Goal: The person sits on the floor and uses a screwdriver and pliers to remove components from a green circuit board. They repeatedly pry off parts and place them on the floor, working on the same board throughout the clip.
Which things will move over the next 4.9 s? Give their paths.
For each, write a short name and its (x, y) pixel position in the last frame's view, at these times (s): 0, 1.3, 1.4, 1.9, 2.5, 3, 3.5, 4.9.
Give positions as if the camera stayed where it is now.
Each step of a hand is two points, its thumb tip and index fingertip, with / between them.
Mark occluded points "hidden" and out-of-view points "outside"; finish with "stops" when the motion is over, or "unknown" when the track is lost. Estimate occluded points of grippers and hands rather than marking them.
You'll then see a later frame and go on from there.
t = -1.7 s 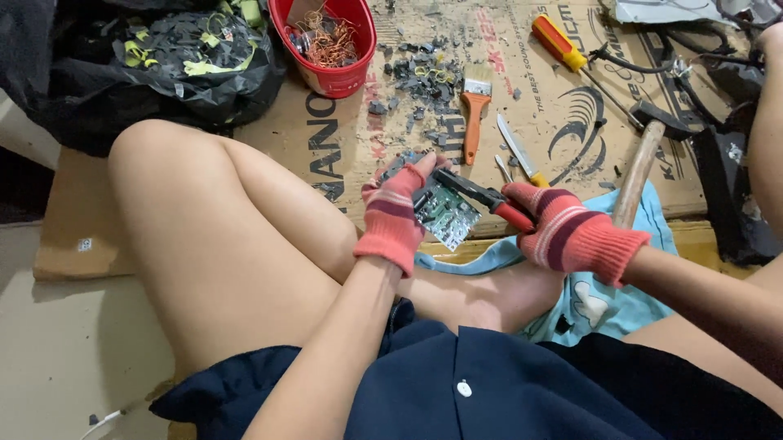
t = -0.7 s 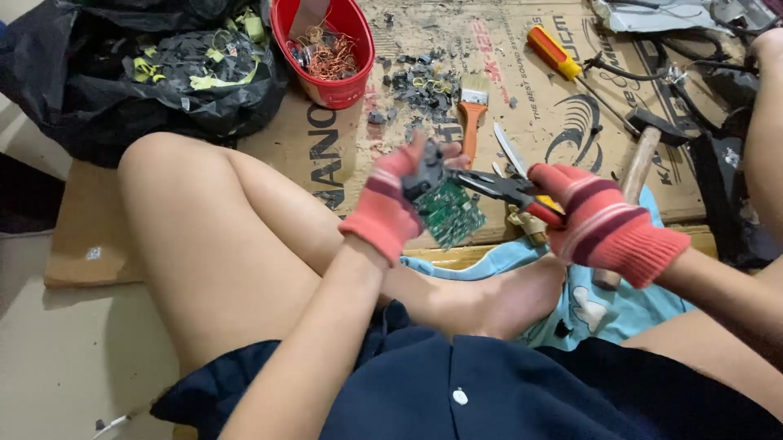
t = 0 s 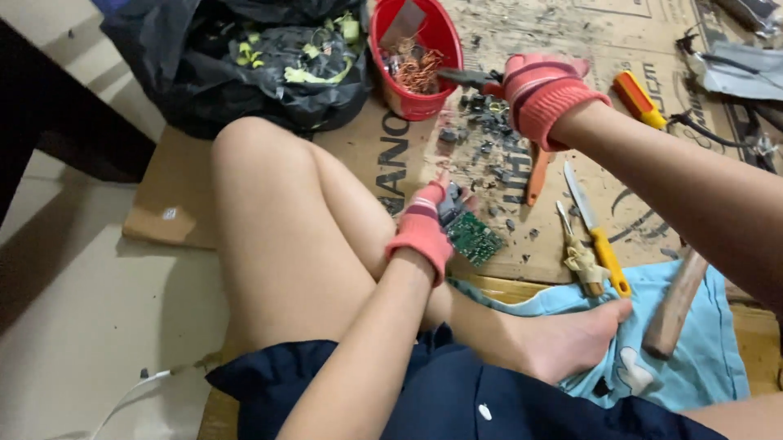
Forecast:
green circuit board with gray block: (467, 230) (447, 216) (443, 219) (443, 205) (443, 220) (448, 221) (453, 226) (471, 244)
red and black pliers: (487, 82) (668, 191) stops
small screwdriver with tape-wrapped handle: (580, 257) (580, 257) (580, 257) (580, 257) (580, 257) (570, 197) (568, 217) (565, 219)
left hand: (437, 171)/(453, 180) (435, 160)/(444, 167) (436, 162)/(428, 173) (415, 151)/(429, 159) (411, 152)/(438, 168) (413, 152)/(440, 166) (392, 155)/(452, 172) (460, 190)/(453, 200)
right hand: (505, 104)/(527, 91) (516, 320)/(481, 307) (506, 316)/(475, 305) (528, 220)/(530, 214) (535, 237)/(524, 232) (508, 259)/(505, 242) (519, 271)/(521, 268) (546, 241)/(562, 240)

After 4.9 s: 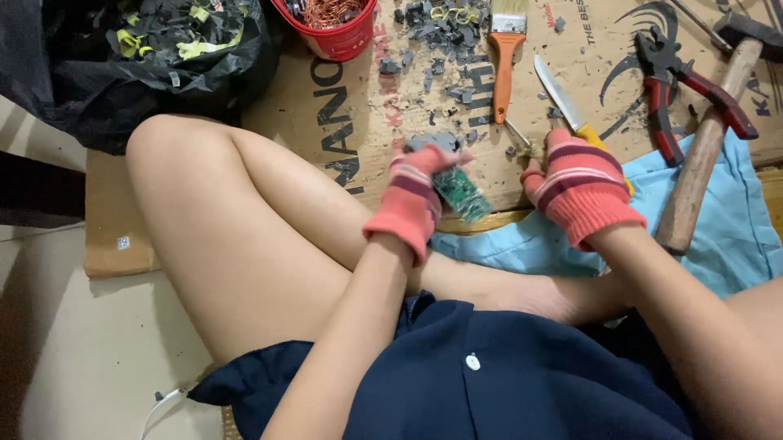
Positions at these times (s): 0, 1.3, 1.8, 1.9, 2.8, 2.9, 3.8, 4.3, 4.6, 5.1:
green circuit board with gray block: (453, 183) (458, 190) (460, 184) (463, 179) (469, 171) (471, 174) (469, 181) stops
small screwdriver with tape-wrapped handle: (530, 150) (512, 170) (537, 162) (534, 162) (509, 153) (507, 156) (490, 154) (482, 163) (467, 162) (475, 169)
left hand: (425, 127)/(427, 137) (441, 176)/(417, 147) (407, 180)/(440, 143) (417, 177)/(434, 145) (439, 194)/(425, 171) (441, 196)/(424, 172) (440, 201)/(426, 180) stops
right hand: (530, 167)/(552, 160) (520, 182)/(515, 188) (544, 171)/(545, 177) (543, 173)/(545, 180) (534, 148)/(524, 151) (530, 151)/(520, 153) (507, 151)/(499, 156) (495, 164)/(495, 163) (479, 169)/(483, 172) (485, 184)/(484, 177)

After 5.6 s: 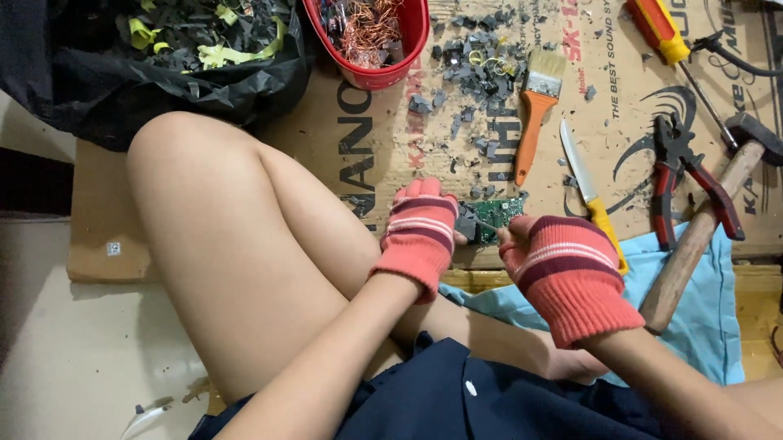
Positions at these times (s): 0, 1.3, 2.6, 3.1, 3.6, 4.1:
small screwdriver with tape-wrapped handle: (499, 231) (487, 235) (517, 250) (505, 250) (497, 258) (534, 252)
left hand: (460, 238)/(439, 215) (458, 237)/(442, 214) (451, 242)/(444, 205) (446, 246)/(443, 212) (457, 238)/(448, 206) (461, 242)/(447, 208)
right hand: (507, 245)/(511, 246) (497, 252)/(502, 248) (528, 255)/(516, 255) (525, 262)/(513, 252) (523, 278)/(505, 269) (545, 263)/(533, 260)

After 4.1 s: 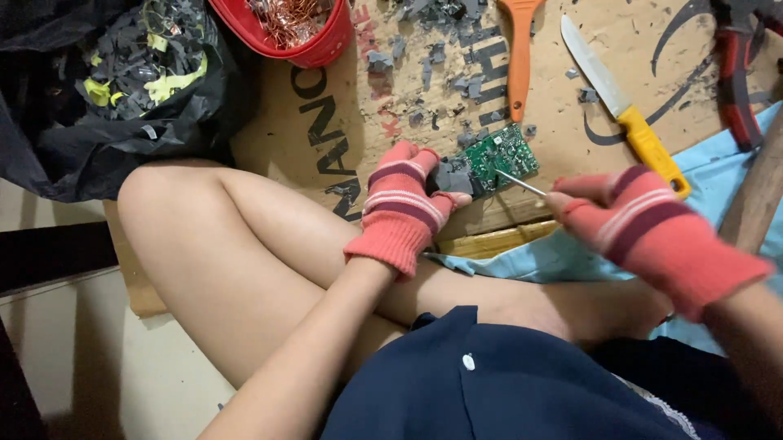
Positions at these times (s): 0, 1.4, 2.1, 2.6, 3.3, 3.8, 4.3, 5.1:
green circuit board with gray block: (487, 165) (480, 169) (481, 179) (481, 174) (476, 177) (480, 165) (483, 160) (520, 187)
small screwdriver with tape-wrapped handle: (544, 194) (541, 179) (587, 208) (537, 204) (511, 209) (505, 218) (525, 224) (591, 241)
left hand: (460, 201)/(438, 165) (455, 206)/(430, 168) (459, 209)/(436, 174) (457, 205)/(432, 167) (451, 206)/(430, 171) (452, 198)/(431, 162) (461, 203)/(435, 155) (485, 217)/(464, 174)
right hand: (557, 206)/(548, 204) (557, 169)/(548, 185) (602, 222)/(597, 222) (548, 202)/(540, 214) (524, 211)/(520, 227) (506, 268)/(528, 225) (539, 238)/(534, 214) (561, 250)/(567, 172)

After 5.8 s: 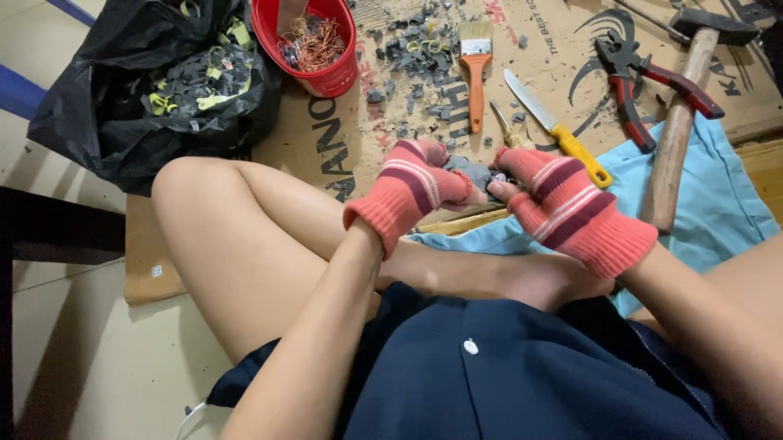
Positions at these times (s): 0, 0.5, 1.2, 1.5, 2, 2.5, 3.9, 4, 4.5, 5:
green circuit board with gray block: (480, 178) (479, 179) (427, 148) (441, 109) (452, 115) (480, 155) (473, 139) (455, 132) (445, 86) (458, 96)
red and black pliers: (640, 82) (640, 82) (630, 60) (555, 172) (545, 194) (551, 188) (579, 71) (585, 72) (520, 175) (510, 178)
left hand: (463, 188)/(445, 156) (467, 203)/(453, 162) (428, 182)/(394, 143) (416, 153)/(406, 98) (407, 154)/(426, 95) (426, 176)/(461, 133) (473, 170)/(470, 163) (457, 164)/(440, 146) (428, 129)/(417, 82) (425, 152)/(436, 103)
right hand: (494, 186)/(490, 172) (511, 162)/(520, 127) (622, 82)/(645, 95) (583, 178)/(560, 189) (579, 207)/(549, 220) (596, 205)/(550, 214) (609, 65)/(620, 40) (634, 89)/(621, 74) (559, 206)/(503, 198) (522, 202)/(499, 195)

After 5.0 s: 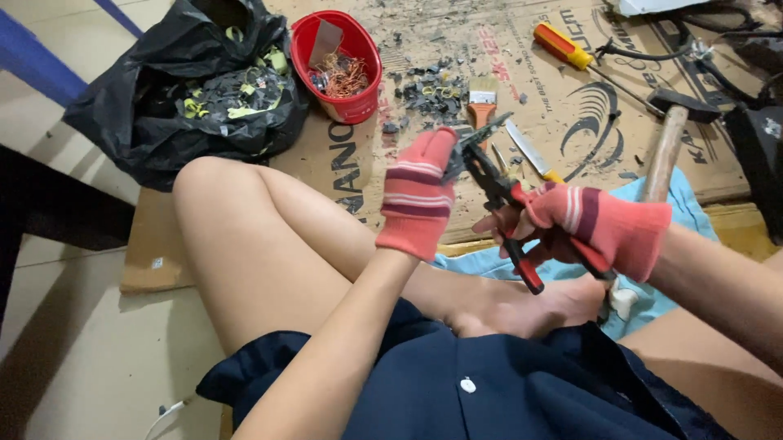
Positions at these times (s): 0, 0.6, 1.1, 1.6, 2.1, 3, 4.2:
green circuit board with gray block: (472, 138) (482, 185) (460, 140) (456, 137) (438, 142) (473, 165) (476, 172)
red and black pliers: (514, 208) (534, 187) (577, 177) (521, 206) (578, 174) (617, 173) (617, 173)
left hand: (437, 182)/(454, 141) (457, 223)/(451, 218) (446, 180)/(426, 134) (444, 179)/(431, 131) (424, 178)/(413, 134) (471, 197)/(451, 169) (489, 202)/(470, 155)
right hand: (521, 234)/(500, 226) (563, 195)/(566, 185) (590, 221)/(547, 204) (540, 234)/(513, 238) (574, 193)/(581, 201) (483, 177)/(489, 165) (489, 181)/(503, 193)

